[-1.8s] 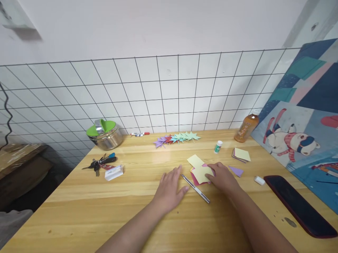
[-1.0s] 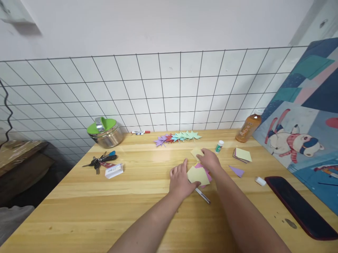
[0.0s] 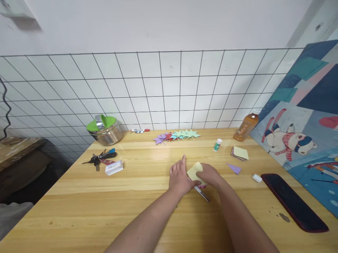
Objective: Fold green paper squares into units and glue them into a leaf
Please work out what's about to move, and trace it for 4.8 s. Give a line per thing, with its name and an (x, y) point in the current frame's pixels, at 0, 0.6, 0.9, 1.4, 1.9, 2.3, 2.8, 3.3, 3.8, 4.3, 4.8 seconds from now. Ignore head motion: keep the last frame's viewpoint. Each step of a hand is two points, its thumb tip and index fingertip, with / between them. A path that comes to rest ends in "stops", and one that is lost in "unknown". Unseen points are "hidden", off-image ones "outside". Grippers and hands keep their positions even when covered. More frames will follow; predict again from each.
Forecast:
stack of yellow and pink paper squares: (196, 174) (200, 169) (194, 166) (191, 165) (191, 167) (189, 166) (192, 164) (191, 169) (194, 166) (197, 164) (209, 163)
left hand: (200, 183)/(184, 155) (197, 178)/(188, 160) (190, 170)/(191, 168) (189, 170)/(189, 159) unknown
right hand: (199, 174)/(198, 169) (206, 171)/(199, 163) (199, 171)/(198, 156) (194, 169)/(192, 163) (194, 173)/(193, 160) (193, 174)/(193, 160) (194, 171)/(194, 158) (195, 173)/(189, 161) (200, 168)/(194, 166) (207, 164)/(203, 162) (217, 162)/(217, 157)

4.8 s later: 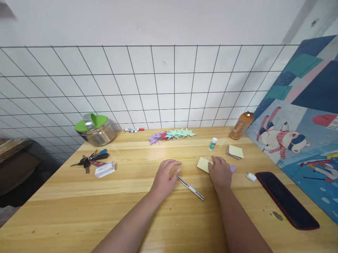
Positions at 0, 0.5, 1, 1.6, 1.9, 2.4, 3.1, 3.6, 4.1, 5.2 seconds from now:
pale yellow-green paper square: hidden hidden (200, 162) (162, 197) (167, 189) (170, 190) (168, 192) (168, 192) (168, 186) (167, 186)
left hand: (178, 170)/(182, 166) (161, 188)/(166, 187) (164, 198)/(171, 200) (163, 189)/(169, 189) (163, 189)/(171, 189) (170, 195)/(172, 198) (169, 195)/(170, 202) (169, 194)/(168, 206) (165, 190)/(166, 201) (164, 190)/(165, 200)
right hand: (212, 162)/(212, 157) (206, 170)/(204, 170) (203, 168)/(201, 168) (170, 202)/(166, 201) (173, 187)/(174, 190) (171, 192)/(170, 185) (172, 188)/(171, 192) (173, 189)/(171, 194) (168, 196)/(168, 185) (173, 188)/(178, 190)

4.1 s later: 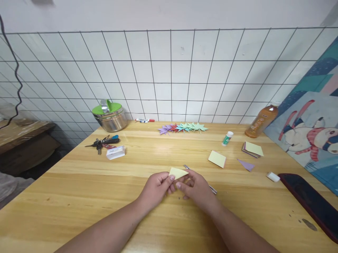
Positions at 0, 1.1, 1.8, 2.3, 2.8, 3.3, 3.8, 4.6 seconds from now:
pale yellow-green paper square: (177, 173) (177, 172) (176, 173) (178, 174) (177, 173) (177, 175) (173, 179) (175, 182)
left hand: (175, 176)/(175, 188) (174, 176)/(174, 187) (175, 177)/(175, 187) (178, 180)/(178, 189) (178, 179)/(178, 186) (179, 181)/(176, 192) (179, 182)/(178, 185) (181, 186)/(178, 197)
right hand: (177, 182)/(178, 173) (184, 173)/(188, 177) (184, 173)/(183, 174) (186, 172)/(188, 177) (177, 179)/(180, 181) (182, 175)/(184, 182) (179, 179)/(181, 184) (179, 179)/(177, 182)

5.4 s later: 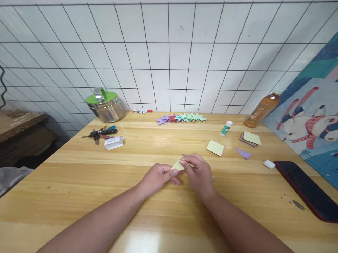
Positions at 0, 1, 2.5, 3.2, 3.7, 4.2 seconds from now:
pale yellow-green paper square: (178, 166) (175, 172) (177, 162) (178, 166) (177, 164) (181, 162)
left hand: (179, 170)/(181, 180) (181, 175)/(178, 185) (173, 167)/(175, 174) (174, 166)/(180, 174) (173, 166)/(172, 170) (178, 170)/(179, 175)
right hand: (184, 161)/(181, 163) (180, 165)/(177, 167) (188, 158)/(185, 161) (185, 165)/(183, 166) (181, 174)/(176, 174) (181, 165)/(181, 167)

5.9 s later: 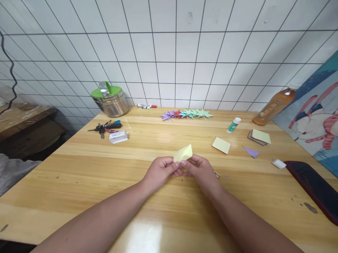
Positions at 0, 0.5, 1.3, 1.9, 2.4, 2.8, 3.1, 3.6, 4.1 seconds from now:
pale yellow-green paper square: (183, 154) (186, 156) (184, 156) (181, 158) (180, 160) (180, 163) (182, 165) (181, 171) (184, 168)
left hand: (183, 163)/(183, 170) (185, 164)/(183, 169) (185, 164)/(184, 169) (181, 166)/(180, 170) (185, 167)/(183, 172) (181, 167)/(178, 170) (179, 159)/(177, 165) (177, 158)/(177, 162) (179, 161)/(179, 163)
right hand: (182, 160)/(181, 155) (183, 159)/(187, 166) (184, 158)/(186, 164) (186, 158)/(186, 157) (182, 161)/(188, 167) (183, 166)/(186, 167) (180, 168)/(182, 165) (179, 172)/(182, 172) (181, 169)/(183, 167)

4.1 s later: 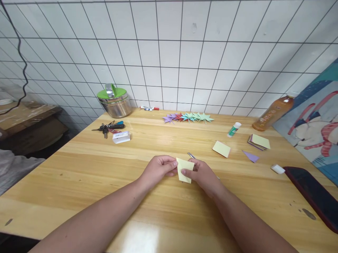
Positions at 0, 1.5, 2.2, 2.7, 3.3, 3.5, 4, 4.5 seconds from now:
pale yellow-green paper square: (185, 169) (181, 171) (181, 172) (181, 173) (184, 176) (185, 177) stops
left hand: (180, 162)/(180, 164) (177, 159)/(176, 165) (178, 160)/(176, 168) (179, 160)/(177, 169) (179, 164)/(180, 173) (179, 164)/(180, 172) (180, 167)/(179, 173) (179, 167)/(179, 175)
right hand: (182, 171)/(184, 169) (186, 168)/(176, 165) (186, 167)/(176, 166) (187, 171)/(177, 165) (182, 169)/(180, 175) (183, 169)/(183, 179) stops

